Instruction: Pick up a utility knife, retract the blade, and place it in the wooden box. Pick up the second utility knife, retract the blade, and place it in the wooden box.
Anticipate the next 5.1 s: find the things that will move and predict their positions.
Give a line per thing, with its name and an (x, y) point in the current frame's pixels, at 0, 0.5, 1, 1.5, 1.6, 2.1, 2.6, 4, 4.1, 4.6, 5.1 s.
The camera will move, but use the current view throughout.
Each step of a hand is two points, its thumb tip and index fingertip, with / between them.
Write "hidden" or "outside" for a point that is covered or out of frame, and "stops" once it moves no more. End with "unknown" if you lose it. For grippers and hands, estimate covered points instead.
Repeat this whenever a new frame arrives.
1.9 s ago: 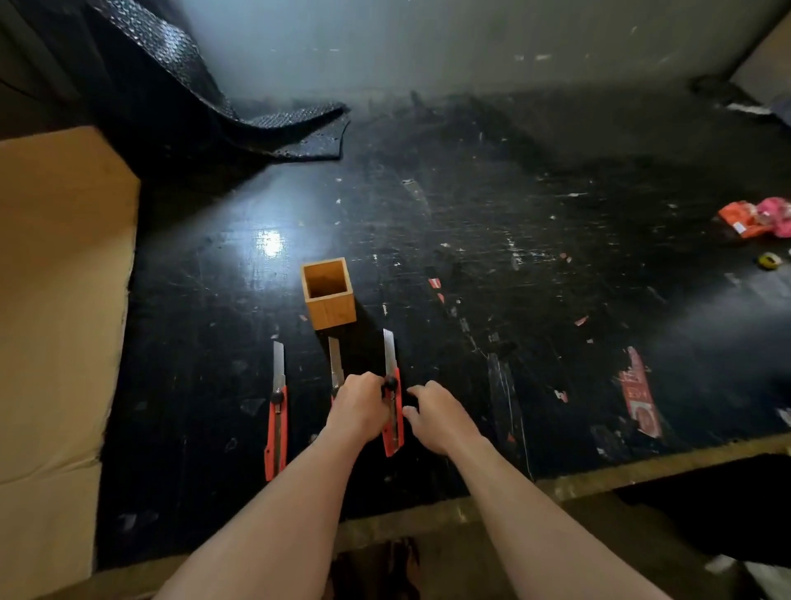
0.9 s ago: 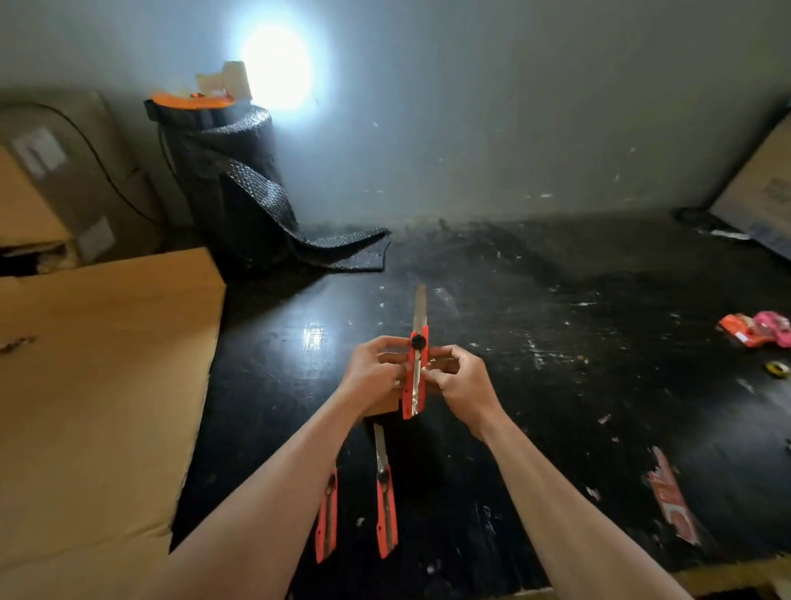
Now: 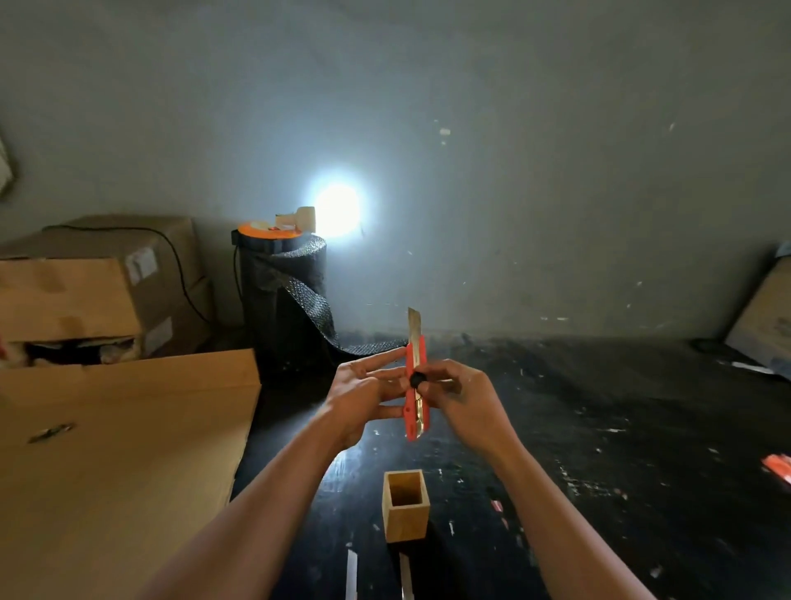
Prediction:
red utility knife: (415, 384) (415, 371) (416, 364) (412, 364) (412, 364) (409, 383) (407, 427) (413, 473) (414, 473) (416, 480) (416, 480)
red utility knife: (407, 581) (407, 581) (407, 581) (407, 581) (407, 581) (407, 581) (407, 581) (407, 581) (407, 581) (407, 581) outside
left hand: (407, 386)/(412, 355) (406, 369)/(408, 341) (407, 365)/(409, 336) (404, 363)/(403, 333) (405, 363)/(404, 334) (399, 384)/(402, 351) (389, 436)/(391, 411) (408, 501)/(384, 461) (407, 500)/(383, 461) (399, 556)/(395, 522) outside
right hand: (421, 381)/(414, 370) (418, 402)/(413, 386) (409, 394)/(416, 380) (412, 397)/(410, 379) (415, 398)/(410, 380) (410, 401)/(419, 381) (414, 411)/(415, 398) (423, 465)/(418, 458) (423, 464)/(419, 456) (433, 538)/(433, 517) outside

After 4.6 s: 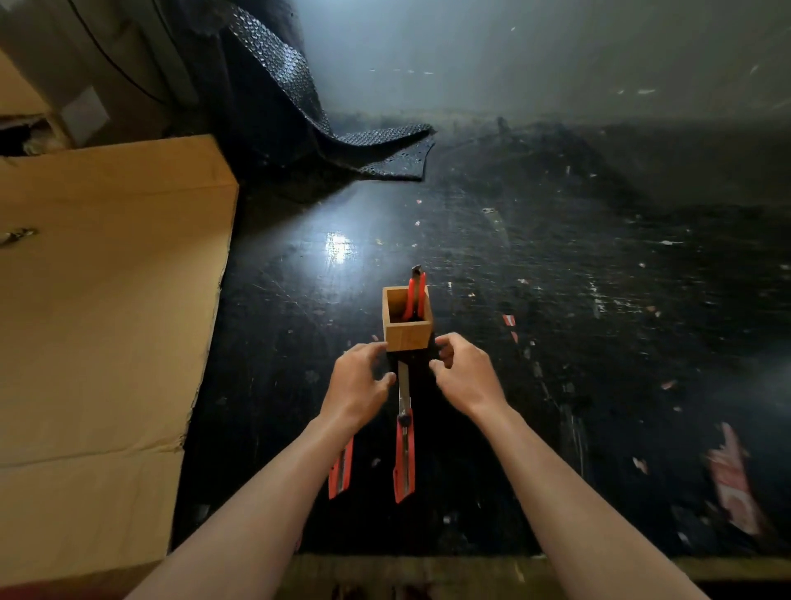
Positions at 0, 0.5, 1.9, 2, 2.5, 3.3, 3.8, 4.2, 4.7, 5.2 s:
red utility knife: (404, 445) (409, 459) (482, 231) (487, 222) (460, 175) (442, 147) (452, 143) (451, 146) (438, 161) (415, 191)
left hand: (394, 374)/(391, 342) (403, 449)/(408, 426) (442, 216)/(457, 151) (449, 207)/(458, 144) (425, 161)/(440, 102) (419, 128)/(427, 83) (431, 128)/(431, 84) (430, 126)/(430, 78) (419, 142)/(420, 93) (401, 171)/(407, 119)
right hand: (432, 359)/(434, 338) (413, 463)/(407, 448) (477, 148)/(466, 116) (488, 139)/(472, 112) (457, 159)/(449, 135) (439, 208)/(432, 183) (431, 208)/(449, 183) (436, 205)/(455, 187) (420, 228)/(443, 194) (397, 257)/(428, 243)

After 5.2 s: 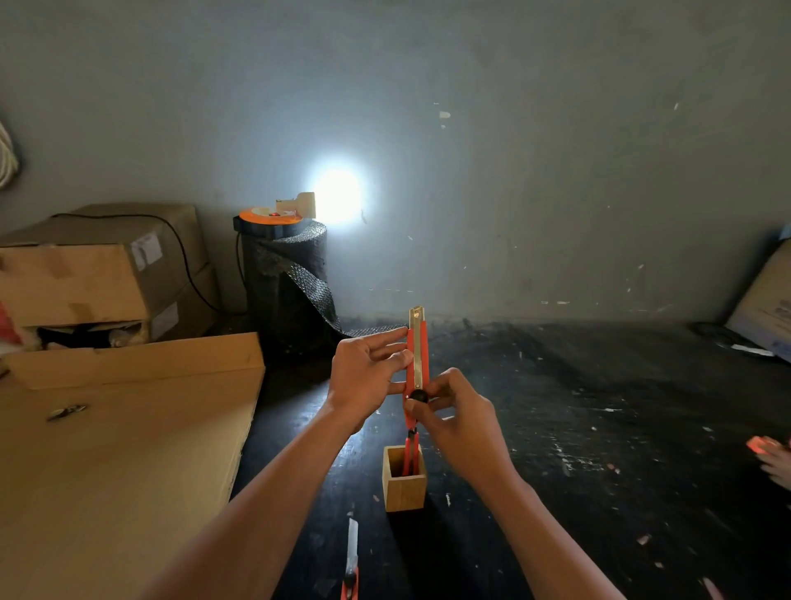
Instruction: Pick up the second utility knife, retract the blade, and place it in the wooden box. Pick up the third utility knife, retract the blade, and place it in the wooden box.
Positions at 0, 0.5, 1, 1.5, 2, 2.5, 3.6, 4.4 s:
red utility knife: (417, 366) (415, 408) (416, 418) (398, 446) (396, 455) stops
red utility knife: (351, 575) (351, 575) (351, 575) (351, 575) (351, 575) (349, 528) (328, 491) (457, 365)
left hand: (407, 357)/(409, 333) (408, 402)/(412, 374) (402, 443)/(393, 420) (402, 482)/(383, 443) (400, 480)/(382, 442) (353, 557)/(343, 517) (357, 502)/(363, 476) (427, 375)/(431, 347)
right hand: (407, 401)/(423, 393) (418, 391)/(424, 367) (419, 403)/(420, 399) (400, 439)/(400, 438) (408, 440)/(405, 435) (377, 533)/(377, 519) (373, 511)/(369, 488) (446, 337)/(439, 322)

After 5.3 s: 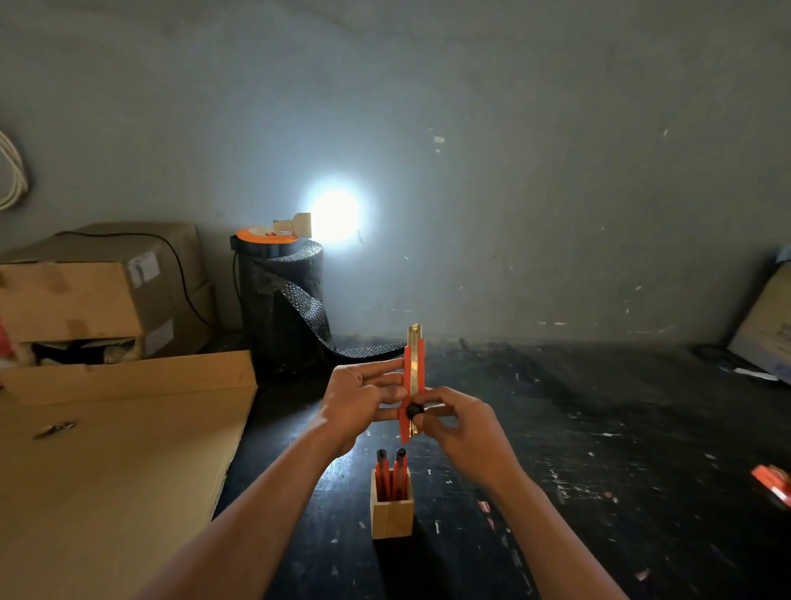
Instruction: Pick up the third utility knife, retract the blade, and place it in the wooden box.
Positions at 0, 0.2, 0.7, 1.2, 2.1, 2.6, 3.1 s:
red utility knife: (413, 382) (412, 384) (411, 373) (409, 373) (379, 415) (400, 435) (399, 463)
left hand: (403, 393)/(409, 365) (404, 393)/(408, 366) (402, 385)/(404, 357) (400, 386)/(402, 356) (372, 433)/(378, 400) (389, 454)/(391, 430) (394, 499)/(368, 461)
right hand: (415, 413)/(412, 397) (415, 420)/(412, 400) (412, 414)/(411, 389) (405, 409)/(414, 396) (376, 449)/(394, 441) (407, 427)/(404, 413) (403, 459)/(403, 454)

